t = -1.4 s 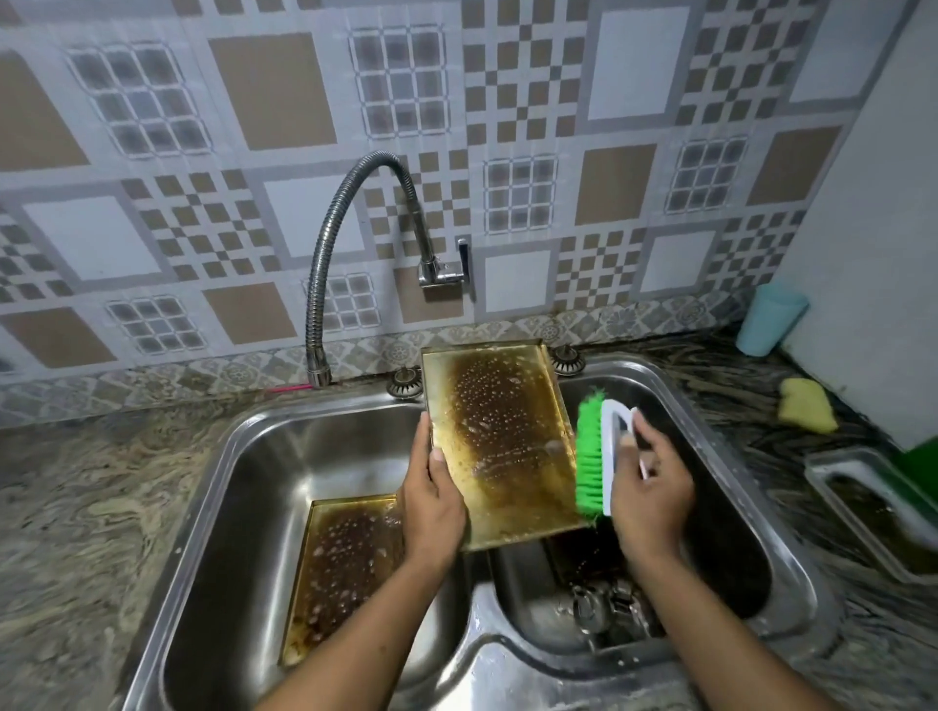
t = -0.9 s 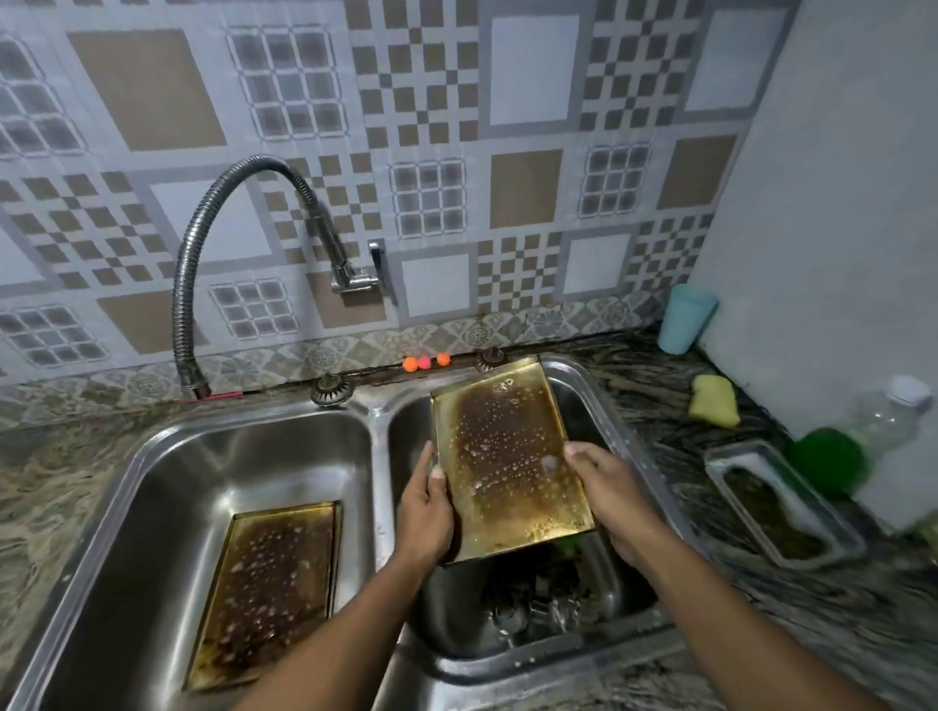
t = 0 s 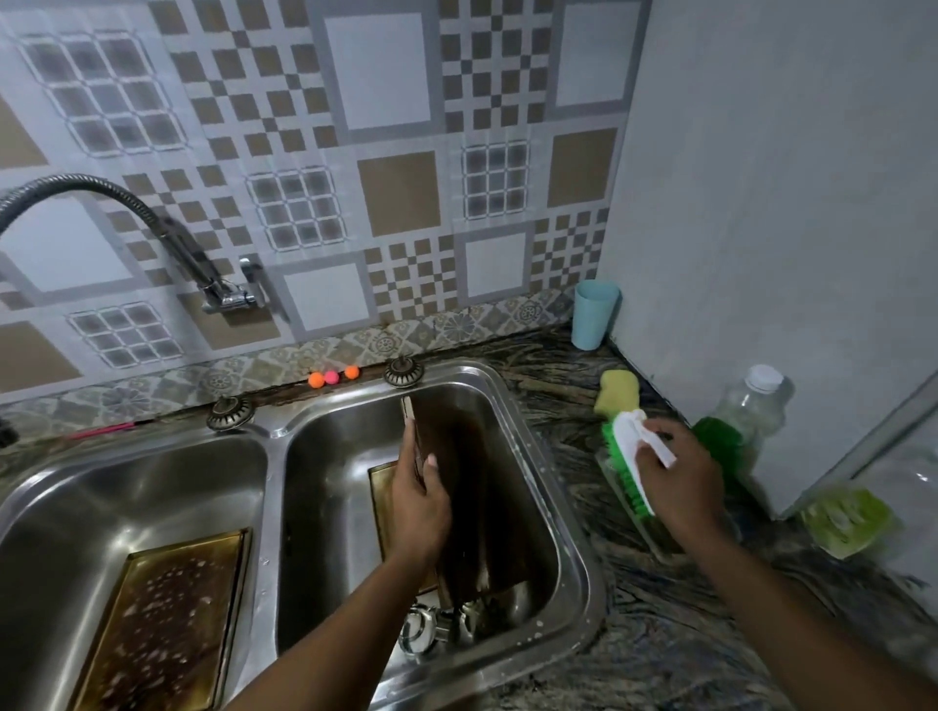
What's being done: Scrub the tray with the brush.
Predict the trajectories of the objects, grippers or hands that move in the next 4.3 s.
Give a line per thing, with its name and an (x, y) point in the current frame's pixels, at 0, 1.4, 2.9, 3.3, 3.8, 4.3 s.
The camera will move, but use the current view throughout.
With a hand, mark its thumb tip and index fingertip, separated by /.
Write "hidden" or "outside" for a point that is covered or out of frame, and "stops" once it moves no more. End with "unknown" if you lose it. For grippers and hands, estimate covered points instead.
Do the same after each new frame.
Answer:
white scrub brush with green bristles: (633, 460) (292, 467) (186, 595) (316, 529) (187, 489) (209, 527)
stained golden metal tray: (428, 491) (327, 550) (250, 526) (245, 532) (209, 474) (184, 528)
left hand: (430, 457)/(410, 417) (255, 474)/(249, 438) (164, 494)/(166, 462) (150, 492)/(152, 456) (174, 434)/(174, 393) (94, 581)/(101, 550)
right hand: (642, 448)/(641, 428) (318, 439)/(318, 410) (221, 566)/(222, 521) (320, 509)/(321, 481) (141, 557)/(160, 493) (183, 560)/(183, 533)

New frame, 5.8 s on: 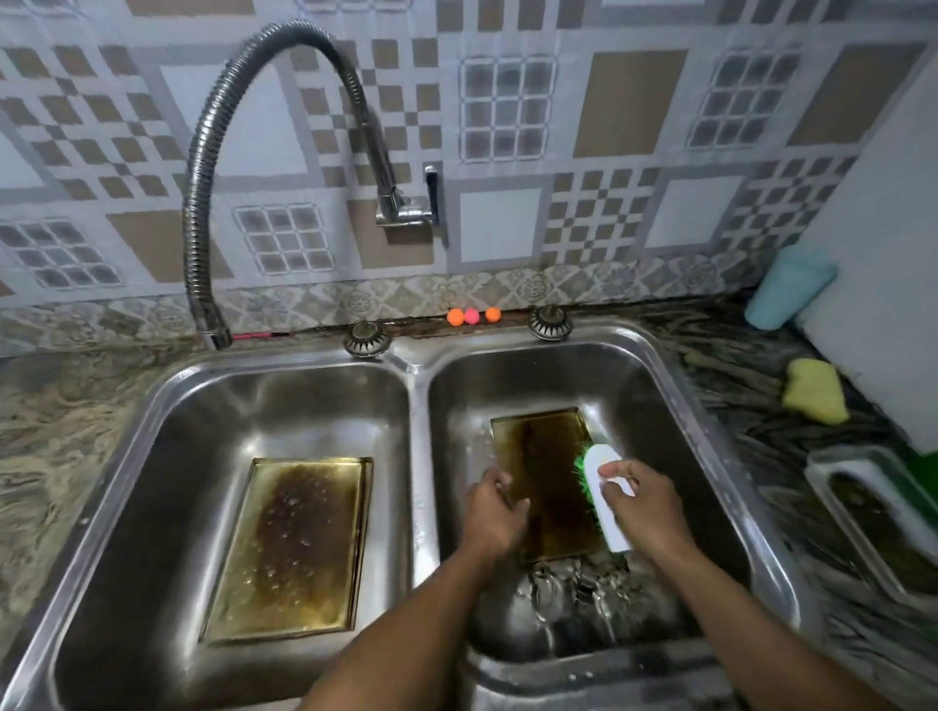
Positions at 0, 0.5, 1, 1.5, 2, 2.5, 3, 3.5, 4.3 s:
white scrub brush with green bristles: (604, 495) (628, 513) (625, 513) (673, 457) (739, 425) (875, 478) (880, 519) (855, 465) (522, 399)
dark stained golden metal tray: (548, 482) (563, 481) (559, 482) (583, 456) (626, 424) (666, 439) (668, 462) (658, 458) (508, 473)
left hand: (524, 502)/(515, 487) (531, 525)/(523, 507) (535, 513)/(517, 483) (540, 450)/(529, 405) (577, 430)/(580, 369) (604, 434)/(601, 375) (607, 443)/(593, 395) (594, 437)/(582, 388) (444, 452)/(436, 394)
right hand: (605, 485)/(596, 476) (628, 508)/(620, 499) (625, 505)/(617, 497) (676, 459)/(664, 440) (751, 421)/(739, 403) (896, 453)/(892, 434) (885, 504)/(876, 476) (879, 441)/(870, 420) (542, 377)/(539, 341)

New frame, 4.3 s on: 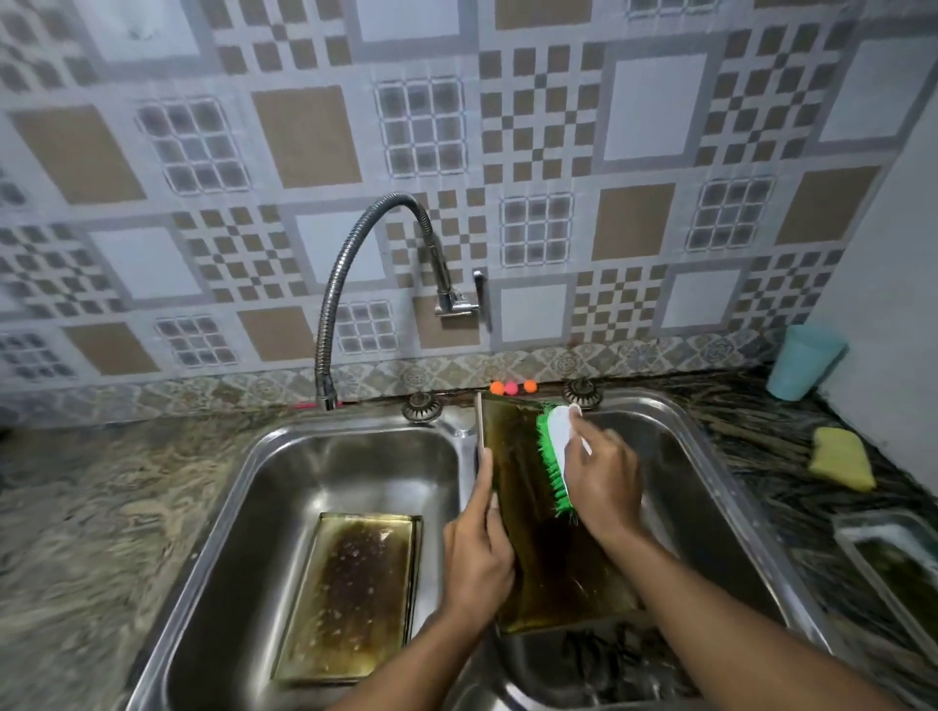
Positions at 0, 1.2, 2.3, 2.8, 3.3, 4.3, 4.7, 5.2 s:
white scrub brush with green bristles: (558, 456) (454, 544) (677, 492) (828, 516) (913, 577) (532, 480) (542, 500) (519, 535)
dark stained golden metal tray: (548, 516) (480, 489) (631, 494) (666, 541) (669, 550) (555, 567) (512, 554) (483, 535)
left hand: (495, 497)/(489, 448) (415, 482)/(408, 440) (649, 459)/(618, 450) (644, 487)/(609, 441) (653, 496)/(633, 451) (517, 483)/(516, 441) (469, 480)/(470, 441) (441, 471)/(437, 437)
right hand: (575, 437)/(571, 408) (474, 541)/(466, 501) (660, 532)/(657, 514) (836, 504)/(825, 469) (924, 563)/(911, 531) (560, 464)/(554, 427) (562, 476)/(562, 445) (536, 515)/(541, 474)

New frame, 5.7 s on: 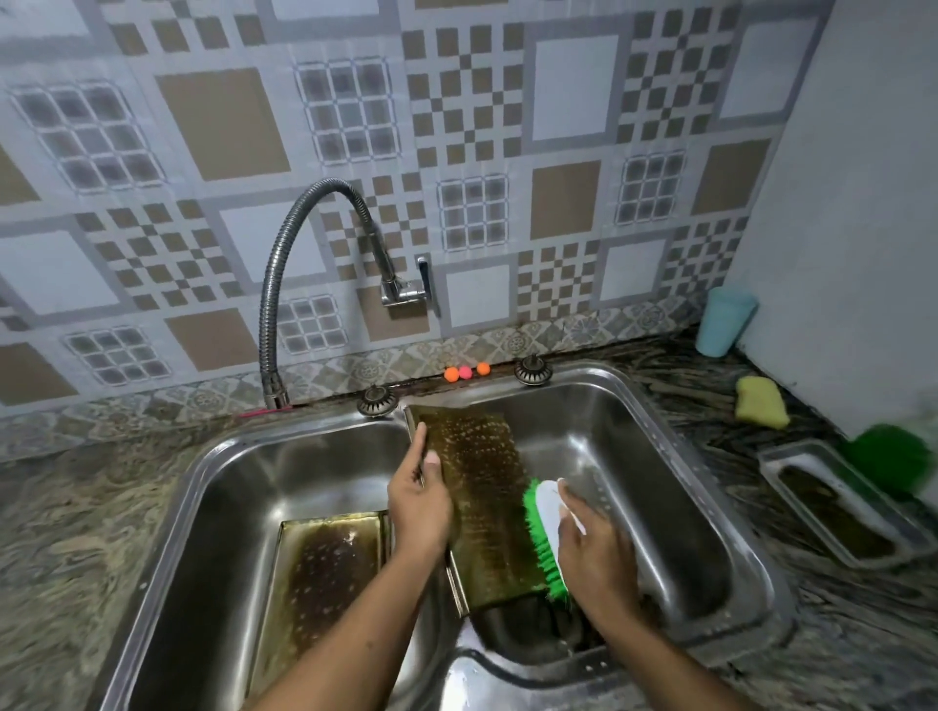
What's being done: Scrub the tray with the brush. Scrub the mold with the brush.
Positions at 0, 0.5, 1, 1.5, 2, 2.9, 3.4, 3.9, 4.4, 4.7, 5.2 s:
white scrub brush with green bristles: (550, 535) (605, 477) (502, 435) (388, 513) (378, 574) (587, 530) (621, 548) (633, 550) (615, 544) (622, 542) (628, 520)
dark stained golden metal tray: (481, 506) (511, 489) (465, 435) (340, 528) (322, 595) stops
round metal cookie mold: hidden hidden hidden hidden hidden (571, 622) (571, 622) (577, 619) (568, 551) (575, 537) (590, 525)
left hand: (433, 454)/(423, 424) (474, 449)/(455, 409) (459, 406)/(446, 362) (270, 586)/(276, 545) (250, 628)/(268, 594) (531, 578)/(531, 544) (567, 614)/(566, 587) (578, 619)/(577, 594) (572, 551)/(593, 534) (573, 526)/(596, 514) (641, 550)/(605, 491)
right hand: (562, 516)/(556, 479) (602, 465)/(588, 441) (490, 486)/(477, 434) (374, 538)/(368, 510) (370, 583)/(374, 563) (596, 514)/(589, 499) (622, 533)/(615, 520) (636, 531)/(626, 517) (592, 525)/(602, 541) (598, 510)/(605, 537) (614, 493)/(611, 519)

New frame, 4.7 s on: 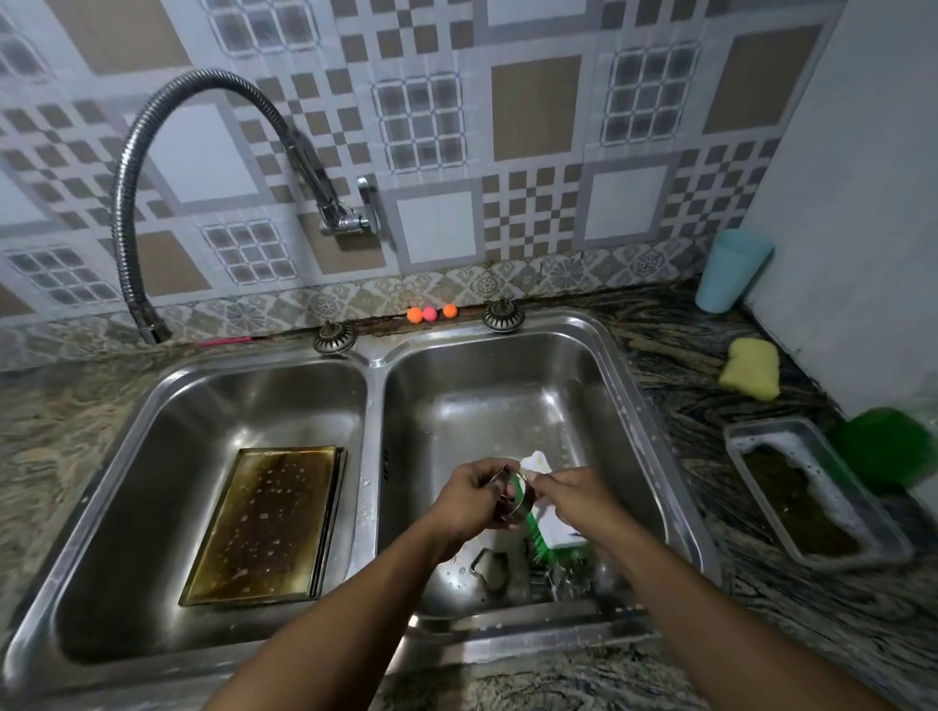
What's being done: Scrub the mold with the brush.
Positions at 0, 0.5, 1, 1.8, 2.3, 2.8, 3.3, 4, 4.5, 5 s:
white scrub brush with green bristles: (547, 507) (557, 486) (723, 429) (788, 476) (543, 445) (454, 427) (407, 457) (304, 480) (238, 502) (280, 529)
round metal cookie mold: (511, 494) (527, 485) (557, 452) (570, 447) (489, 440) (417, 428) (356, 426) (269, 447) (211, 478) (257, 544)
left hand: (500, 485)/(526, 475) (558, 520)/(538, 452) (576, 489)/(563, 433) (591, 482)/(569, 432) (519, 470)/(513, 423) (428, 470)/(434, 422) (351, 438)/(377, 400) (257, 457)/(283, 426) (196, 476)/(225, 457) (257, 574)/(255, 516)
right hand: (528, 472)/(530, 500) (546, 456)/(540, 483) (735, 393)/(743, 391) (794, 445)/(805, 440) (546, 413)/(559, 401) (452, 393)/(476, 401) (408, 416)/(427, 429) (311, 446)/(324, 455) (241, 470)/(258, 476) (273, 497)/(289, 493)

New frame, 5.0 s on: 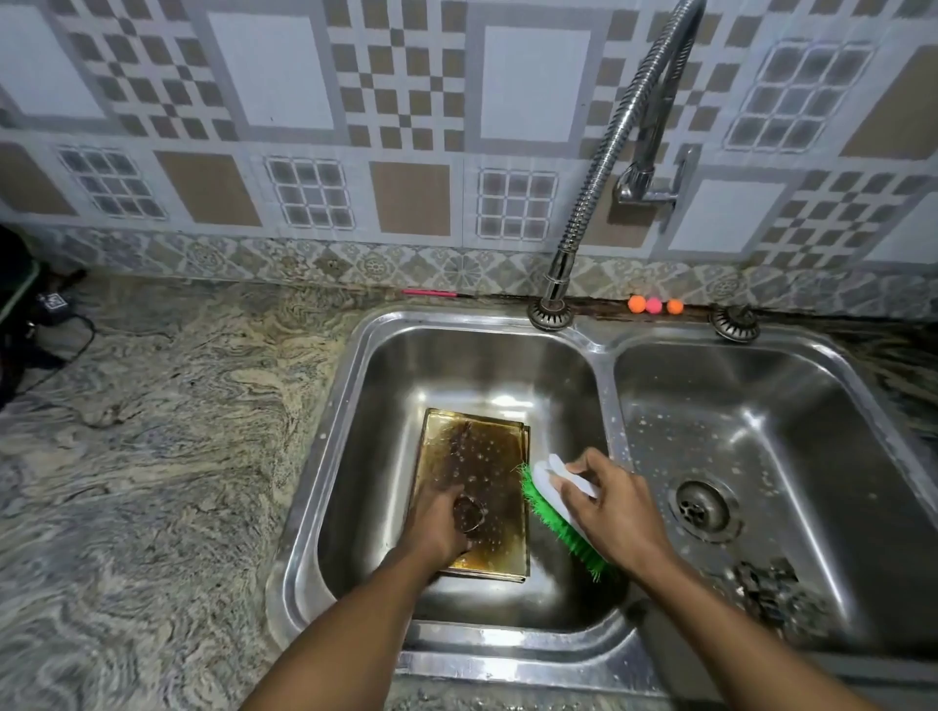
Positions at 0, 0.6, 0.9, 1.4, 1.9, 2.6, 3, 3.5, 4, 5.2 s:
white scrub brush with green bristles: (564, 515) (811, 490) (864, 549) (883, 562) outside outside outside (908, 491) (825, 468) (564, 487)
small metal cookie mold: hidden hidden hidden hidden (848, 496) (935, 485) (928, 468) (789, 477) (717, 440) (485, 465)
left hand: (475, 546)/(460, 482) (685, 489)/(685, 468) (732, 615)/(729, 552) (746, 594)/(715, 575) (872, 523)/(852, 483) outside/(930, 483) outside/(917, 465) (831, 520)/(830, 470) (739, 481)/(723, 431) (500, 472)/(493, 452)
right hand: (556, 479)/(570, 477) (822, 457)/(837, 464) (865, 510)/(877, 515) (876, 529)/(887, 530) outside outside outside (916, 454)/(901, 447) (830, 424)/(849, 444) (562, 450)/(577, 457)

